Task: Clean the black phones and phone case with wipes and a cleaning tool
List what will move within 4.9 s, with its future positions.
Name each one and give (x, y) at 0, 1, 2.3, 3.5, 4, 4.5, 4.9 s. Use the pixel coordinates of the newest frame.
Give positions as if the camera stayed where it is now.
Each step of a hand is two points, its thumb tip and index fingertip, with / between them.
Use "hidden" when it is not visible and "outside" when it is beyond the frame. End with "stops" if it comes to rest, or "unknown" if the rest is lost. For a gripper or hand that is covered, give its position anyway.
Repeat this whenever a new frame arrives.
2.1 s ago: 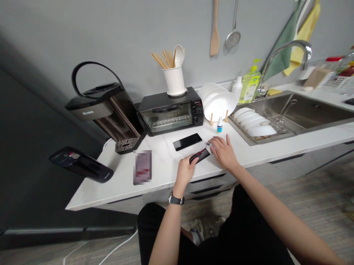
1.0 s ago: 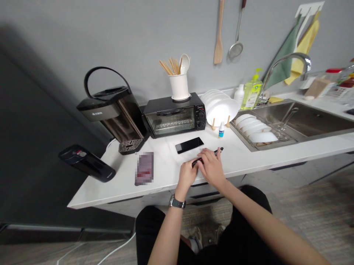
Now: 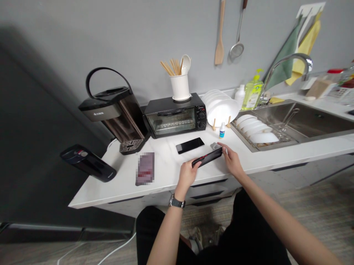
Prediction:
small white cleaning wipe: (215, 146) hidden hidden (202, 150) (216, 147) (194, 155) (215, 147)
right hand: (223, 147)/(217, 144) (206, 157)/(200, 154) (203, 159)/(200, 153) (200, 161)/(192, 154) (216, 150)/(209, 144) (190, 171)/(182, 162) (215, 149)/(209, 143)

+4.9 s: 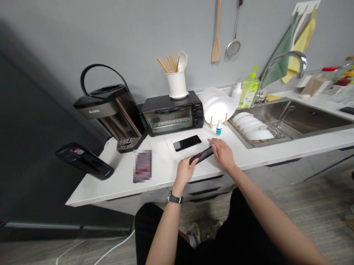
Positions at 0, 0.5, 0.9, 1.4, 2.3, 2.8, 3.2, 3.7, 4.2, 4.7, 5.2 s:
small white cleaning wipe: (211, 144) (193, 151) (193, 152) (193, 153) (200, 148) (212, 145) (189, 152) (208, 147) (201, 154) (197, 148) (207, 148)
right hand: (211, 146)/(205, 141) (185, 166)/(178, 158) (212, 147)/(206, 142) (187, 168)/(179, 158) (195, 158)/(189, 152) (212, 146)/(207, 140) (185, 166)/(179, 158) (210, 146)/(205, 142) (204, 158)/(198, 151) (197, 159)/(191, 150) (211, 149)/(207, 143)

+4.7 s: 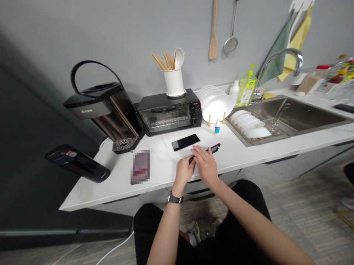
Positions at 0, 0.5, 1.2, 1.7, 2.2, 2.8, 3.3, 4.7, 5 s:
black phone with round camera module: (206, 153) (201, 155) (206, 153) (203, 154) (207, 152) (203, 154) hidden (201, 154) (198, 152)
small white cleaning wipe: (195, 147) (205, 147) (209, 145) (212, 143) (191, 151) (212, 142) (194, 150) (201, 146) (187, 153)
right hand: (196, 158)/(189, 149) (210, 148)/(206, 142) (193, 162)/(185, 154) (217, 147)/(210, 141) (192, 164)/(183, 157) (219, 148)/(210, 141) (192, 163)/(182, 156) (211, 153)/(202, 145) (191, 169)/(178, 163)

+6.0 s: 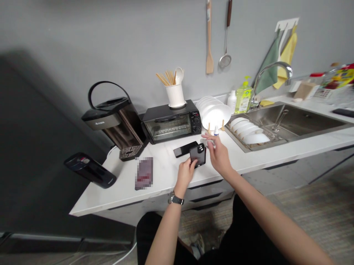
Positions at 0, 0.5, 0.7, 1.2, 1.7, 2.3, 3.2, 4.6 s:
black phone with round camera module: (198, 155) (195, 162) (197, 156) (195, 162) (199, 156) (196, 163) (197, 158) (195, 163)
small white cleaning wipe: (212, 141) hidden hidden hidden (198, 147) (195, 147) (192, 148) hidden
right hand: (209, 143)/(204, 140) (188, 157)/(183, 154) (196, 146)/(192, 146) (185, 154)/(185, 154) (196, 139)/(193, 148) (186, 155)/(183, 154) (191, 145)/(192, 150) (183, 151)/(186, 155)

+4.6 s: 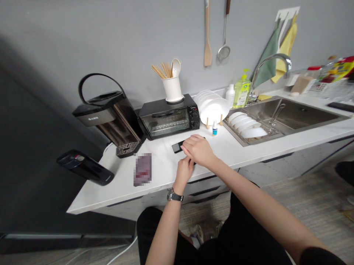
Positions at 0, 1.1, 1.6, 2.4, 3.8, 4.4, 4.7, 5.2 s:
right hand: (182, 147)/(184, 150) (191, 137)/(192, 145) (188, 140)/(189, 146) (185, 147)/(186, 150) (195, 135)/(198, 144) (195, 135)/(199, 147) (185, 141)/(191, 146) (193, 136)/(198, 144)

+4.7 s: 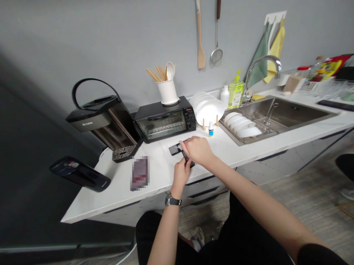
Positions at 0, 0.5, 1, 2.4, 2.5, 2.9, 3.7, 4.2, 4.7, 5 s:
black phone with round camera module: (189, 157) (194, 154) (190, 161) (204, 160) (202, 160) (203, 159) (202, 160) (204, 159) (202, 160) (200, 160)
small white cleaning wipe: (180, 146) (191, 141) hidden (218, 141) (213, 146) hidden hidden hidden hidden hidden
left hand: (190, 160)/(192, 161) (192, 160)/(193, 160) (189, 160)/(190, 163) (197, 170)/(192, 156) (196, 170)/(190, 155) stops
right hand: (181, 142)/(187, 147) (190, 137)/(195, 145) (173, 153)/(182, 152) (218, 143)/(216, 139) (213, 149)/(211, 146) (198, 165)/(194, 156) (199, 162)/(201, 151) (200, 173)/(193, 164) (217, 157)/(209, 148) (213, 155)/(208, 150)

